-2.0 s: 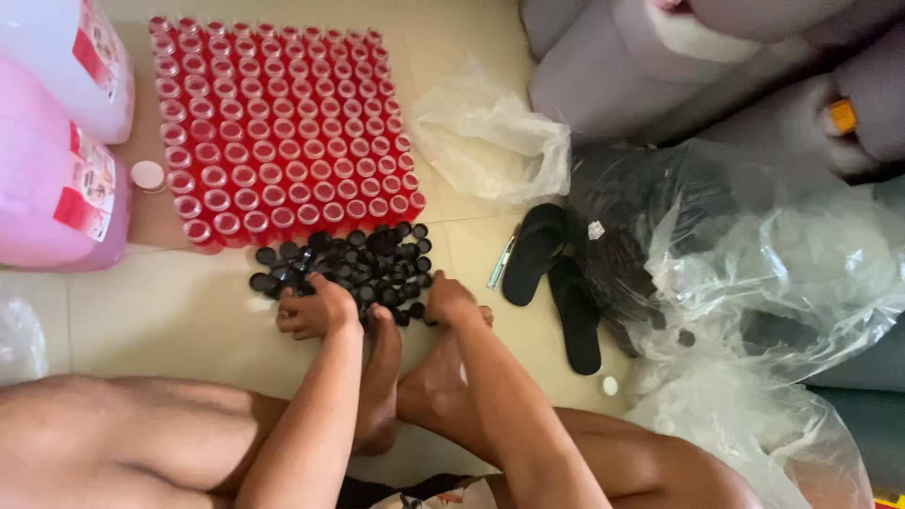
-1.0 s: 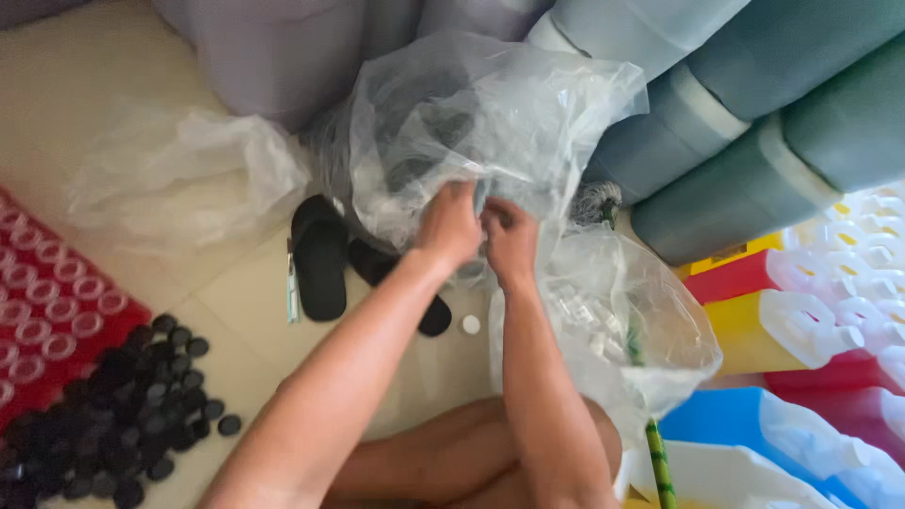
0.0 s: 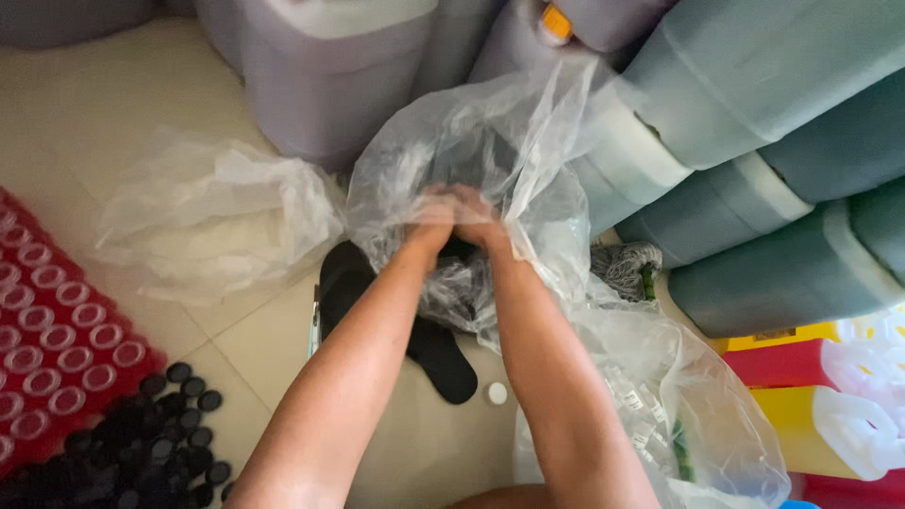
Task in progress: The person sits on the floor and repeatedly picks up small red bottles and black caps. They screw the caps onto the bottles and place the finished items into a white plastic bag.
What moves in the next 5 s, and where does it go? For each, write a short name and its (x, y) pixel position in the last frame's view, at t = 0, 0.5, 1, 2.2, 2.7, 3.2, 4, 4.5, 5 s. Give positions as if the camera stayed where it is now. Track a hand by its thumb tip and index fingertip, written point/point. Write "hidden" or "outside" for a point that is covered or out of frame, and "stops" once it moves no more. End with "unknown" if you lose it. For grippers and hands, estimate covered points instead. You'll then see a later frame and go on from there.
small red bottle: outside outside outside outside outside outside outside outside (29, 431)
large clear plastic bag: (474, 191) (505, 222) (450, 250) stops
handful of black caps: hidden (498, 257) (357, 448) (59, 489) hidden hidden hidden hidden hidden
left hand: (467, 199)/(430, 181) (481, 241)/(477, 226) (308, 494)/(323, 445) outside outside outside outside (39, 456)/outside (54, 435)/(4, 438)
right hand: (448, 216)/(447, 191) (502, 239)/(518, 213) (360, 445)/(362, 410) (91, 465)/(91, 432) (180, 372)/(256, 341) outside outside (117, 463)/(111, 424) (128, 454)/(124, 434)

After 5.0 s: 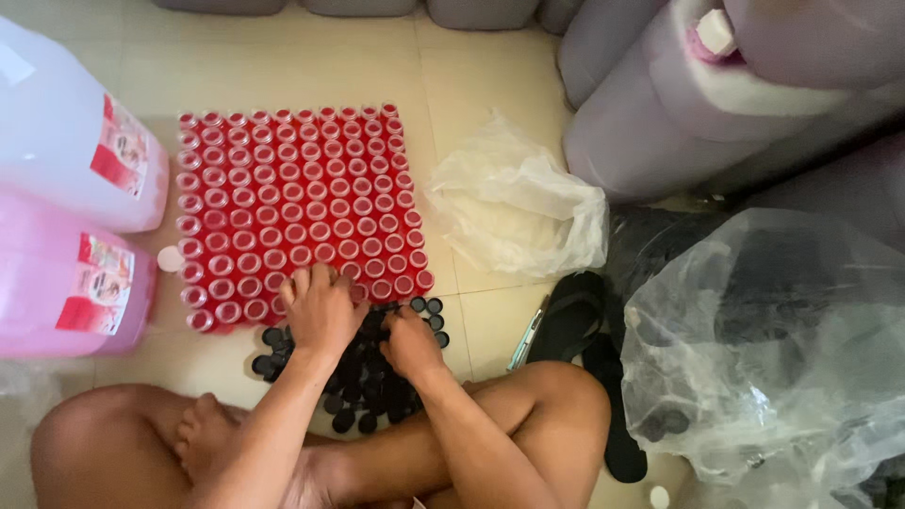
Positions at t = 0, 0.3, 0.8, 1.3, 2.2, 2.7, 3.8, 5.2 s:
small red bottle: (358, 294) (357, 294) (339, 331) (346, 364) (322, 384) (344, 379) (294, 407) (286, 345)
black bottle cap: hidden hidden (389, 338) (305, 377) (283, 398) (275, 390) hidden hidden
left hand: (363, 304)/(345, 289) (362, 300)/(343, 296) (357, 340)/(344, 309) (378, 370)/(354, 330) (380, 384)/(362, 336) (387, 376)/(384, 362) (376, 425)/(357, 416) (363, 333)/(354, 341)
right hand: (384, 343)/(386, 327) (384, 342)/(383, 331) (391, 330)/(395, 314) (351, 375)/(357, 355) (362, 387)/(355, 363) (358, 382)/(365, 355) (304, 390)/(343, 384) (322, 318)/(359, 330)

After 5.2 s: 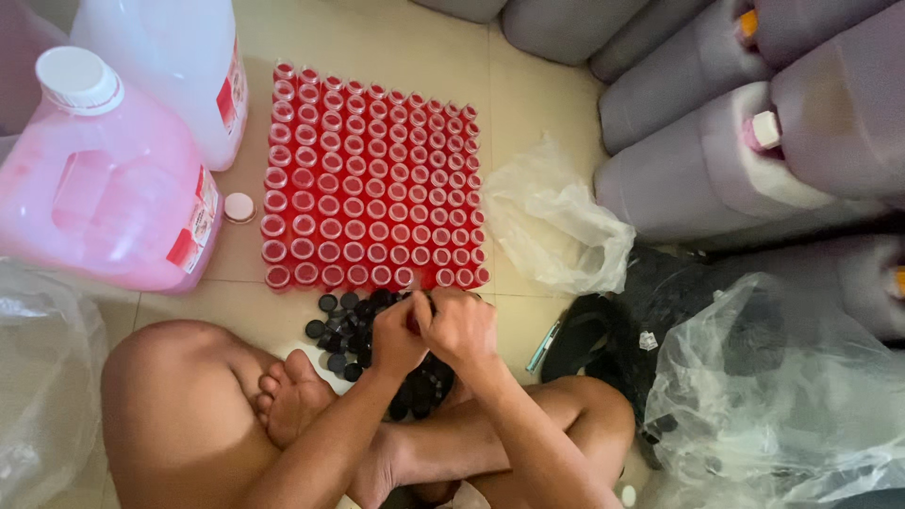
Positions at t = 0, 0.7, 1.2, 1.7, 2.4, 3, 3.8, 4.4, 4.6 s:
small red bottle: (416, 320) (545, 269) (531, 279) (551, 297) (544, 268) (556, 246) stops
black bottle cap: hidden (564, 263) (537, 266) (563, 277) (556, 252) (554, 230) stops
white plastic bag: (557, 223) (557, 223) (557, 223) (541, 236) (574, 237) (568, 219) (593, 223) (554, 213) (568, 205)
left hand: (428, 317)/(420, 323) (492, 315)/(511, 287) (518, 300)/(518, 298) (505, 216)/(509, 206) (557, 272)/(556, 264) (544, 221)/(559, 207) (548, 169)/(545, 127) (543, 231)/(528, 229) (528, 230)/(526, 228)
right hand: (413, 298)/(439, 314) (546, 272)/(560, 256) (525, 270)/(531, 265) (552, 280)/(552, 280) (546, 254)/(556, 245) (617, 265)/(638, 262) (634, 275)/(653, 270) (597, 288)/(593, 293) (605, 254)/(630, 255)

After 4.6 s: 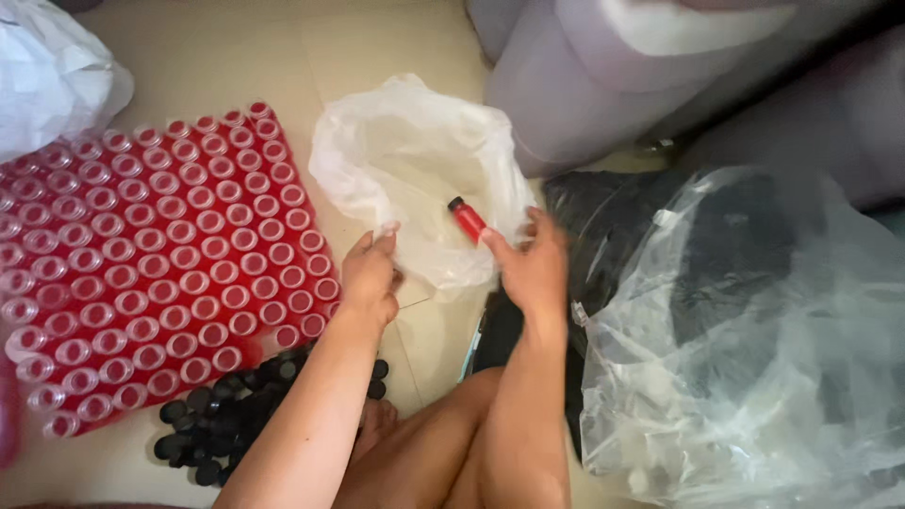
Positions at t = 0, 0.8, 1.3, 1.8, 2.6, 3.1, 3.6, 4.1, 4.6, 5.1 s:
small red bottle: (228, 359) (228, 359) (228, 359) (228, 359) (228, 359) (228, 359) (228, 359) (228, 359) (227, 345) (201, 382)
white plastic bag: (421, 184) (403, 210) (404, 209) (378, 205) stops
white striped sack: (57, 78) (57, 78) (57, 78) outside outside outside outside stops
left hand: (388, 234)/(391, 228) (355, 242)/(373, 246) (355, 239)/(324, 232) (28, 152)/outside outside outside (63, 427)/(58, 400) (225, 379)/(189, 362) (241, 353)/(205, 352) (220, 380)/(184, 372)
right hand: (484, 231)/(530, 212) (503, 211)/(522, 196) (530, 210)/(535, 205) (344, 195)/(357, 150) outside outside (179, 365)/(165, 355) (279, 414)/(271, 386) (277, 411)/(272, 396) (264, 411)/(268, 394)

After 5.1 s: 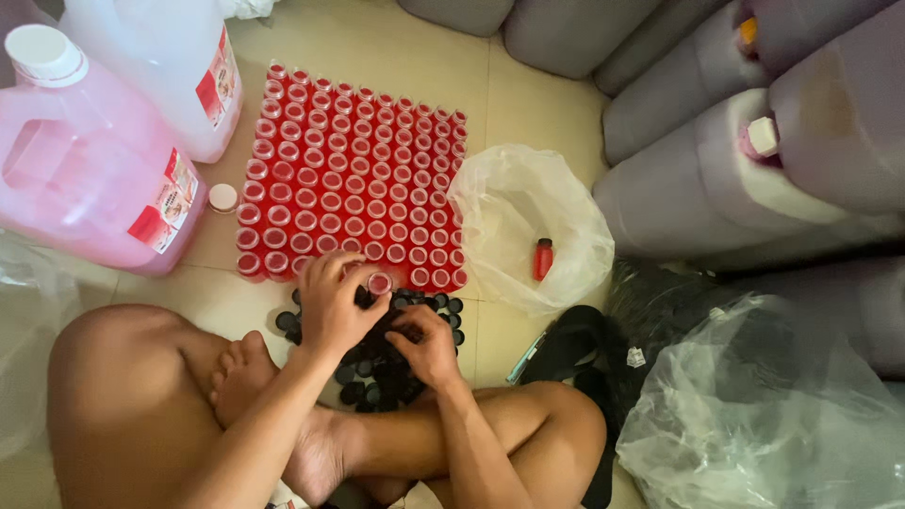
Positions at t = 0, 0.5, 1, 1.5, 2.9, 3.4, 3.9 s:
small red bottle: (378, 286) (374, 315) (361, 317) (393, 316) (402, 340) (408, 355) (399, 339)
black bottle cap: hidden (404, 337) (402, 336) (437, 333) (405, 330) hidden hidden
left hand: (386, 292)/(374, 272) (387, 323)/(382, 297) (379, 328)/(374, 299) (404, 328)/(406, 300) (405, 342)/(408, 337) (422, 380)/(415, 369) (422, 352)/(409, 355)
right hand: (387, 332)/(395, 321) (389, 350)/(394, 319) (385, 346)/(392, 325) (427, 339)/(431, 310) (387, 334)/(414, 325) (385, 355)/(417, 341) (387, 316)/(409, 323)

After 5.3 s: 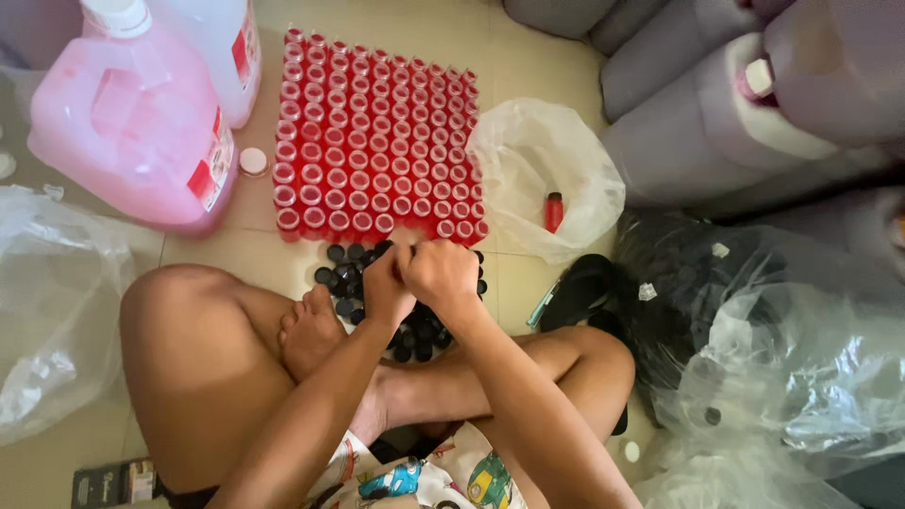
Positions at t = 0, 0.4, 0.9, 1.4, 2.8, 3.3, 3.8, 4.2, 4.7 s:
small red bottle: (402, 273) (423, 272) (522, 219) (556, 216) (549, 218) stops
black bottle cap: hidden (427, 258) (538, 206) (557, 203) (546, 203) stops
black bottle cap: hidden hidden hidden hidden hidden hidden (424, 273) (434, 258) (409, 234)
left hand: (412, 270)/(407, 273) (431, 279)/(425, 262) (479, 250)/(503, 209) (528, 223)/(506, 218) (407, 276)/(401, 260) (383, 267)/(377, 243) (375, 248)/(368, 211) (377, 249)/(370, 213) (377, 231)/(371, 222)
right hand: (403, 249)/(423, 265) (417, 277)/(432, 249) (529, 214)/(532, 200) (555, 210)/(560, 208) (434, 278)/(431, 252) (422, 277)/(426, 268) (420, 281)/(416, 261) (427, 273)/(421, 250) (404, 245)/(408, 215)

